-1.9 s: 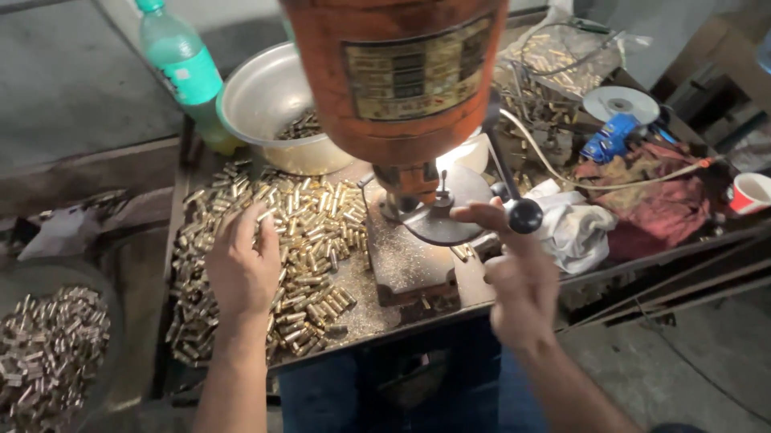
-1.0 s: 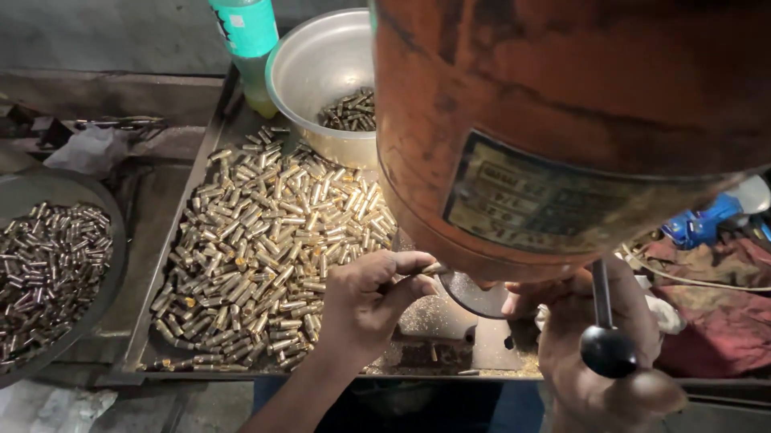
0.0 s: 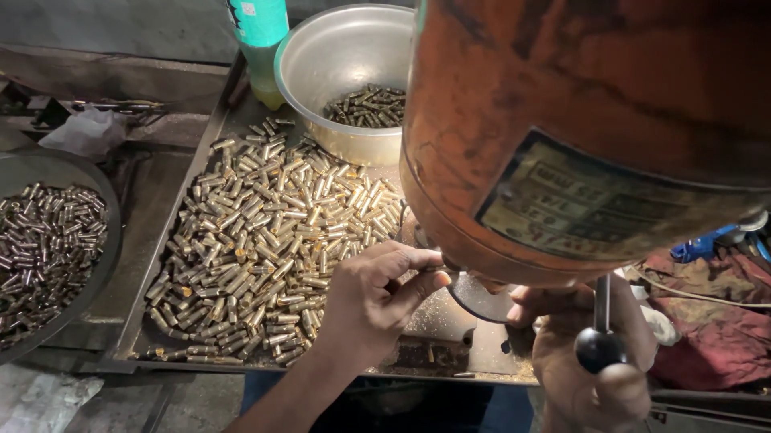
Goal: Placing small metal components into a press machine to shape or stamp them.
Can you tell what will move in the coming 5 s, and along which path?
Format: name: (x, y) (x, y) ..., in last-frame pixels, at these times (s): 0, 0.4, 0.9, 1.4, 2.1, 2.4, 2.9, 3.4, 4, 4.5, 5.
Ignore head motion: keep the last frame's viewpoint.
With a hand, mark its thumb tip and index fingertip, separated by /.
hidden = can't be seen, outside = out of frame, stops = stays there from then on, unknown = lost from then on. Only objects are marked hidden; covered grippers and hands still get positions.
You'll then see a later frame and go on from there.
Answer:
press lever with black ball knob: (600, 343) (572, 318) (625, 344) (637, 347) (624, 348) (614, 343) (572, 296) (643, 342) (629, 340) (626, 343) (616, 344)
small brass pin: (443, 268) (444, 267) (420, 251) hidden hidden hidden hidden hidden hidden hidden hidden
small brass pin: hidden hidden hidden hidden hidden hidden hidden hidden hidden (424, 279) (448, 267)
left hand: (441, 277)/(434, 257) (444, 283)/(441, 265) (414, 273)/(412, 255) (369, 323)/(348, 297) (443, 272)/(440, 259) (452, 276)/(443, 257) (452, 279)/(446, 260) (346, 248)/(354, 250) (367, 306)/(350, 301) (422, 280)/(416, 280) (444, 274)/(438, 253)
right hand: (621, 365)/(575, 267) (587, 331)/(579, 276) (683, 395)/(586, 265) (704, 420)/(583, 254) (694, 429)/(570, 255) (639, 371)/(562, 270) (578, 308)/(579, 253) (688, 400)/(595, 250) (681, 403)/(595, 252) (681, 413)/(589, 247) (674, 381)/(580, 241)

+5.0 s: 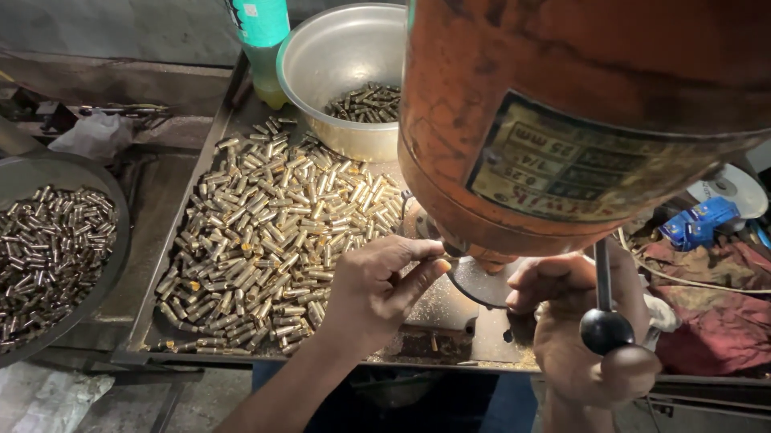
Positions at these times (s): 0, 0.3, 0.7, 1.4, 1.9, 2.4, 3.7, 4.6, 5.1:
press lever with black ball knob: (606, 325) (571, 302) (596, 320) (618, 321) (615, 323) (610, 325) (616, 316) (613, 324) (588, 314)
left hand: (443, 266)/(437, 245) (442, 269)/(439, 248) (442, 269)/(438, 250) (355, 290)/(348, 285) (380, 270)/(374, 267) (447, 265)/(439, 245) (353, 237)/(353, 242) (434, 262)/(435, 243) (448, 266)/(440, 247)
right hand: (655, 353)/(572, 231) (587, 309)/(593, 239) (617, 334)/(563, 250) (673, 361)/(571, 243) (679, 374)/(573, 232) (680, 387)/(549, 255) (675, 356)/(557, 255) (689, 395)/(546, 257) (613, 326)/(588, 229)

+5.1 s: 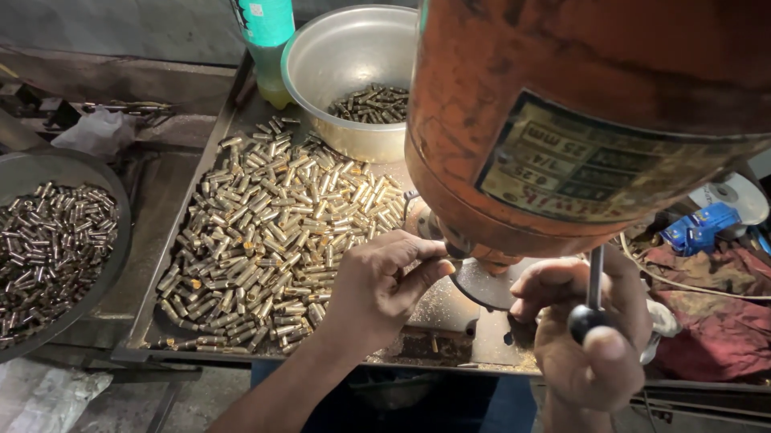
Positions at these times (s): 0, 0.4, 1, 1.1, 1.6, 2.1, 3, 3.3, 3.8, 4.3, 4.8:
press lever with black ball knob: (589, 318) (569, 288) (622, 323) (617, 322) (616, 327) (614, 326) (567, 294) (605, 326) (617, 319) (614, 324) (610, 323)
small brass pin: hidden hidden hidden hidden hidden (434, 253) (451, 260) (446, 260) hidden hidden hidden
left hand: (450, 267)/(442, 249) (451, 269)/(445, 253) (346, 222)/(351, 229) (370, 251)/(368, 255) (353, 272)/(345, 275) (435, 264)/(434, 250) (449, 270)/(446, 252) (445, 269)/(444, 250) (368, 257)/(366, 249) (367, 271)/(358, 272) (442, 267)/(443, 248)
right hand: (615, 329)/(590, 232) (579, 301)/(583, 243) (679, 365)/(585, 246) (673, 357)/(574, 245) (680, 390)/(575, 237) (688, 389)/(573, 242) (580, 301)/(589, 247) (659, 355)/(565, 247) (676, 358)/(580, 249) (670, 364)/(574, 254) (671, 367)/(565, 247)

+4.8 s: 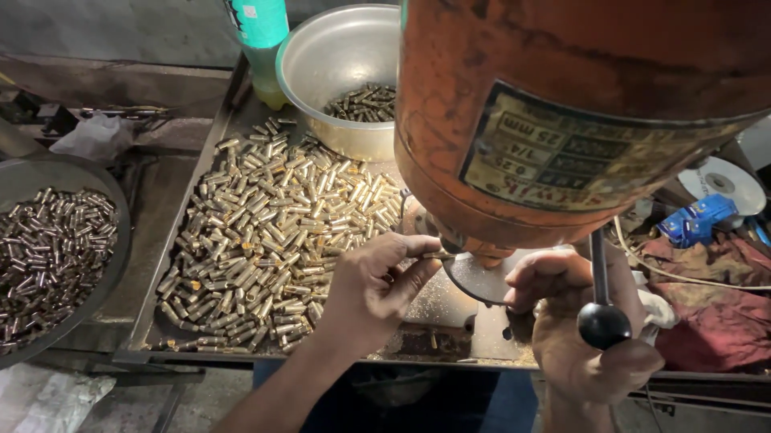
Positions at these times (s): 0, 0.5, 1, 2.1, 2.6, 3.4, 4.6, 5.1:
press lever with black ball knob: (602, 319) (563, 293) (598, 318) (606, 314) (606, 315) (609, 323) stops
small brass pin: hidden hidden hidden hidden hidden (443, 252) (429, 244) hidden
left hand: (434, 266)/(436, 247) (435, 264)/(435, 246) (434, 262)/(436, 247) (360, 264)/(353, 262) (359, 273)/(363, 270) (441, 261)/(436, 243) (427, 261)/(424, 244) (373, 256)/(363, 248)
right hand: (661, 363)/(559, 243) (579, 300)/(577, 245) (655, 350)/(558, 248) (666, 352)/(562, 253) (666, 354)/(570, 247) (680, 383)/(558, 249) (671, 373)/(566, 227) (675, 382)/(553, 247)

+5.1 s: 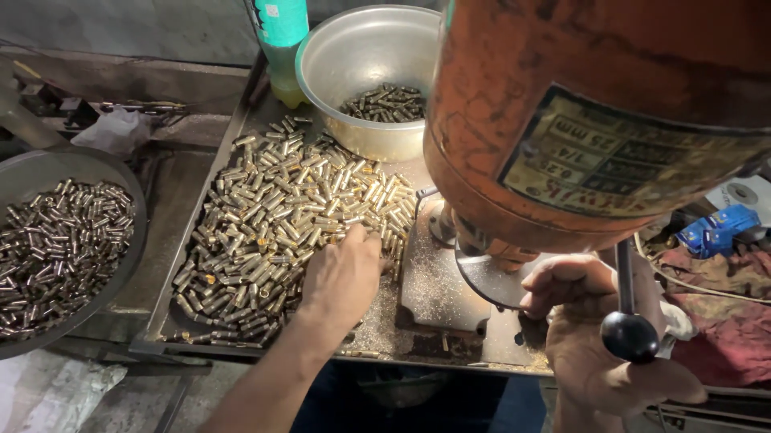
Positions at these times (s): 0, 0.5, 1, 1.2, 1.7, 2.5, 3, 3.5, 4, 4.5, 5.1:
press lever with black ball knob: (628, 330) (629, 331) (614, 328) (585, 303) (610, 324) (628, 326) (630, 329) (621, 327) (580, 301) (624, 331) (623, 320)
small brass pin: hidden (442, 253) (457, 260) (458, 260) (455, 260) hidden hidden hidden hidden hidden hidden
left hand: (382, 257)/(372, 248) (424, 264)/(438, 243) (451, 268)/(450, 249) (452, 267)/(450, 248) (449, 268)/(448, 249) (368, 251)/(372, 259) (409, 256)/(427, 243) (455, 263)/(452, 244) (458, 265)/(452, 249) (456, 265)/(452, 249) (380, 73)/(381, 85)
right hand: (698, 390)/(567, 252) (701, 400)/(579, 242) (651, 341)/(576, 254) (601, 308)/(591, 244) (645, 317)/(570, 264) (694, 379)/(595, 230) (699, 391)/(594, 230) (691, 384)/(573, 235) (587, 295)/(588, 236) (683, 374)/(592, 228) (694, 356)/(576, 256)

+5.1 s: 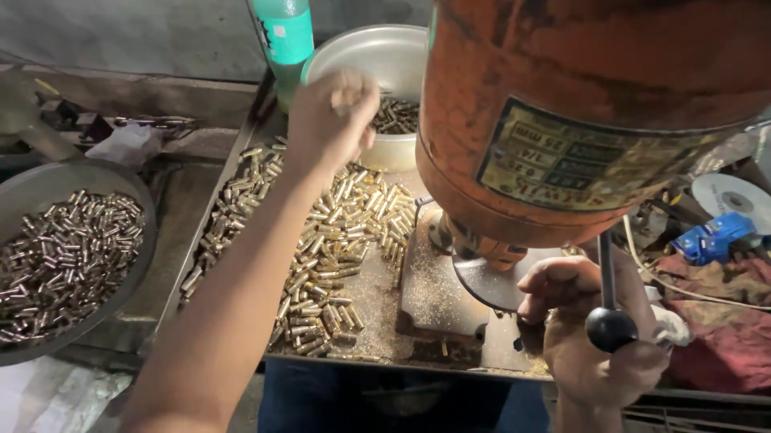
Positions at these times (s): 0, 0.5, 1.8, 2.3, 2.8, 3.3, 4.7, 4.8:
press lever with black ball knob: (610, 322) (612, 327) (562, 293) (608, 327) (606, 326) (603, 321) (571, 282) (569, 281)
left hand: (378, 90)/(379, 102) (359, 209)/(362, 212) (443, 269)/(440, 252) (412, 245)/(413, 239) (359, 252)/(354, 250) (360, 256)/(359, 250) (442, 271)/(440, 257) (442, 273)/(440, 257)
right hand: (672, 355)/(566, 262) (686, 391)/(572, 242) (574, 298)/(572, 249) (667, 366)/(581, 232) (660, 361)/(584, 231) (673, 331)/(572, 255) (551, 302)/(550, 228) (546, 295)/(548, 227)

